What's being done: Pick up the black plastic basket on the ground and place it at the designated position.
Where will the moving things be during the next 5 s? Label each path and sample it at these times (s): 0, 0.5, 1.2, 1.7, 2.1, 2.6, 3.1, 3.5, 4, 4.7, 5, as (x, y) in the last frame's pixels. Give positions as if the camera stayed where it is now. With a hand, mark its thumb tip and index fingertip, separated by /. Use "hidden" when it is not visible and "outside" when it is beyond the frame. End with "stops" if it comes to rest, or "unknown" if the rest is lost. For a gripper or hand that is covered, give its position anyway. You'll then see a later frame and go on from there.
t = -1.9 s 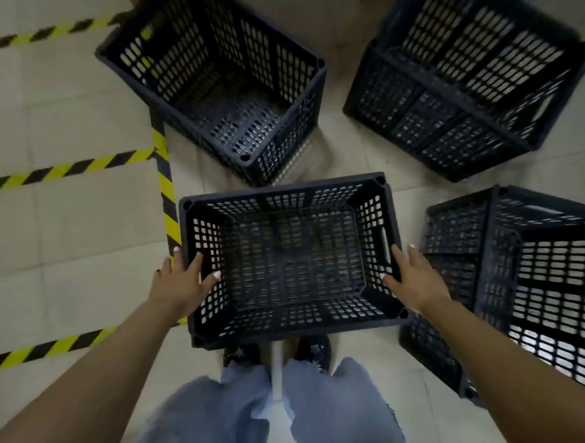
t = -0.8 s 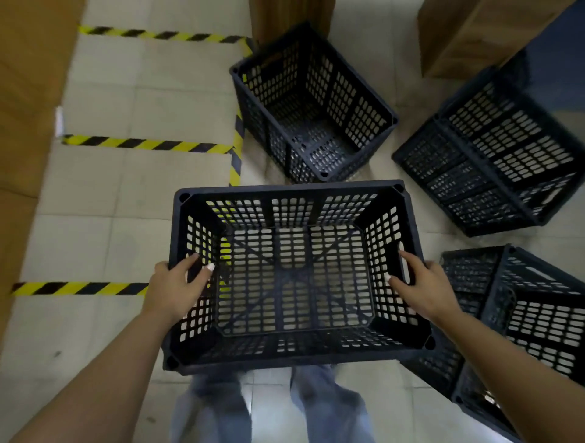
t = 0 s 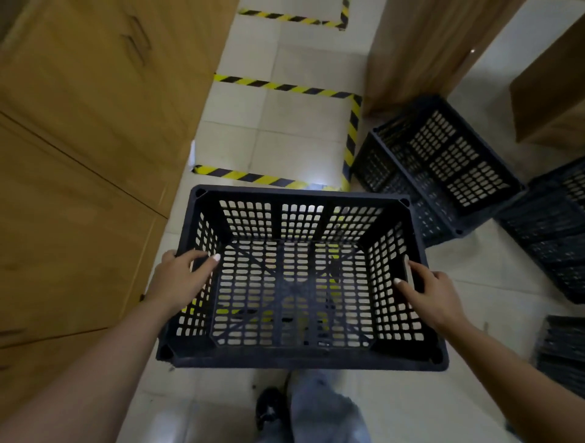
black plastic basket: (300, 279) (273, 264) (278, 259) (268, 247) stops
black plastic basket: (437, 169) (437, 169) (437, 169) (437, 169) (437, 169) (437, 169) (437, 169) (437, 169) (434, 170) (444, 175) (488, 165)
left hand: (217, 255)/(208, 252) (204, 218)/(201, 224) (225, 216)/(212, 210) (278, 212)/(268, 196) (408, 194)/(391, 168) (487, 164)/(463, 140) (467, 105)/(448, 88) (446, 106)/(428, 98) (420, 141)/(407, 121) (419, 137)/(401, 130) (442, 122)/(426, 111)
right hand: (397, 279)/(411, 261) (330, 238)/(345, 234) (322, 241)/(340, 236) (362, 244)/(383, 229) (509, 256)/(528, 239) outside (580, 175)/outside (521, 175)/(540, 177) (488, 195)/(514, 196) (513, 196)/(528, 195) outside

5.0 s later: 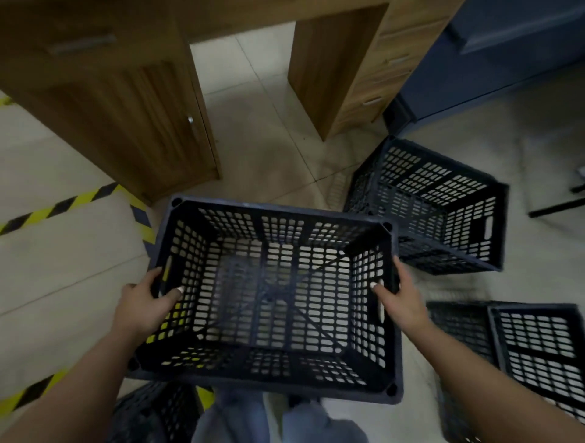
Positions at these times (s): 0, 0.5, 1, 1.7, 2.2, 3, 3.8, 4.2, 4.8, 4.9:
black plastic basket: (272, 297) (313, 358) outside outside outside outside outside outside outside outside
left hand: (180, 286)/(159, 268) (102, 414)/(96, 385) unknown
right hand: (374, 285)/(389, 257) (501, 321)/(510, 275) outside outside outside outside outside outside outside outside

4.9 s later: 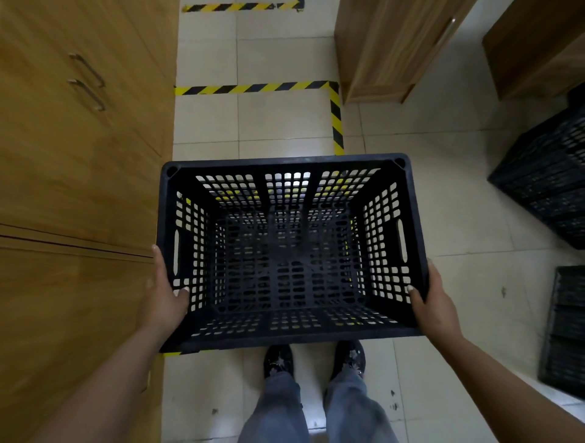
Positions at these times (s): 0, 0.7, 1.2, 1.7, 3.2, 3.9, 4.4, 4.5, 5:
left hand: (183, 287)/(153, 241) (220, 323)/(160, 297) (204, 322)/(158, 292) (222, 332)/(184, 302) (206, 302)/(153, 287) (201, 320)/(154, 285) (192, 334)/(150, 299) (192, 338)/(147, 303) (196, 337)/(147, 303)
right hand: (411, 288)/(425, 258) (424, 311)/(428, 273) (425, 314)/(422, 279) (429, 311)/(428, 276) (385, 306)/(407, 269) (379, 332)/(391, 303) (376, 348)/(393, 331) (373, 353)/(393, 333) (370, 350)/(389, 310)

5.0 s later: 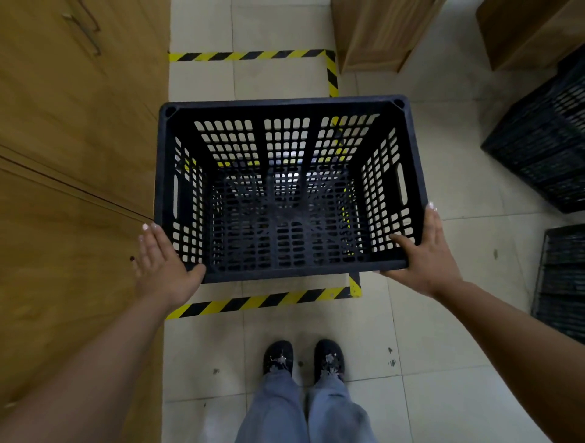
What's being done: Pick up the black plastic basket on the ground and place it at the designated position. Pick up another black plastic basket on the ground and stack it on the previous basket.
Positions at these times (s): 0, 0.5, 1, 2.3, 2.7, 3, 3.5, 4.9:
black plastic basket: (289, 189) (320, 206) stops
black plastic basket: (561, 281) (561, 281) (561, 281) (561, 281) (561, 281) (561, 281) outside outside
left hand: (203, 262)/(154, 226) (218, 254)/(176, 207) (441, 240)/(432, 181) outside outside outside outside outside
right hand: (376, 266)/(392, 239) (394, 270)/(417, 211) (551, 295)/(576, 250) outside outside outside outside outside

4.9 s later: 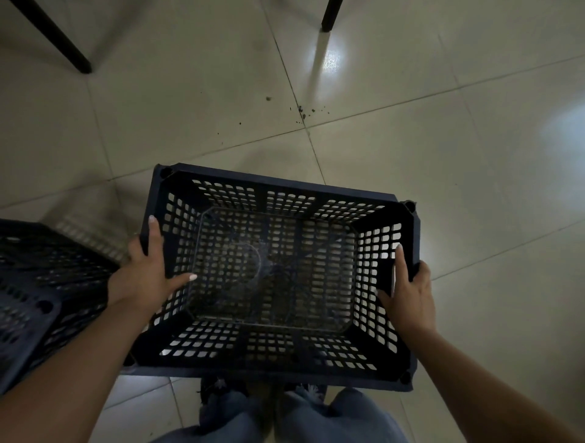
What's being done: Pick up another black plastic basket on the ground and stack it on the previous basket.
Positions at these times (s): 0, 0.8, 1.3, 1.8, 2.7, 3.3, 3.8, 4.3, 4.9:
black plastic basket: (277, 277) (217, 337) hidden hidden hidden hidden hidden hidden hidden
right hand: (378, 290)/(403, 247) outside unknown

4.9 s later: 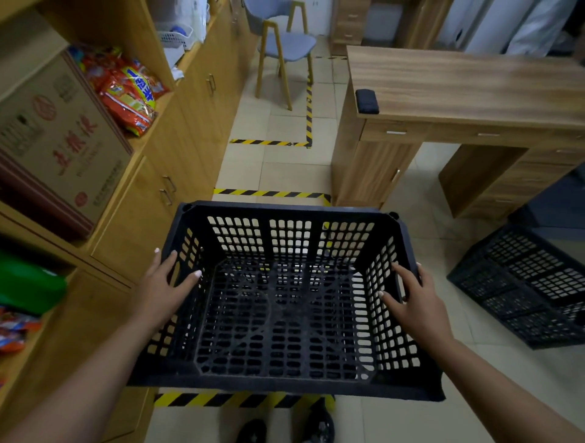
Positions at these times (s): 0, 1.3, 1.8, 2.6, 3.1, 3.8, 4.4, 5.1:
black plastic basket: (287, 300) (260, 290) (258, 295) (253, 295) (249, 291) (244, 298) stops
left hand: (200, 271)/(176, 250) (181, 270)/(158, 242) (170, 308)/(150, 267) (164, 309)/(138, 272) (157, 302)/(137, 267) (156, 307)/(133, 273) (159, 315)/(139, 276) (160, 316)/(137, 280)
right hand: (380, 295)/(394, 266) (353, 280)/(371, 254) (361, 327)/(384, 294) (362, 324)/(386, 292) (354, 319)/(378, 292) (351, 329)/(376, 302) (329, 336)/(356, 305) (331, 339)/(359, 308)

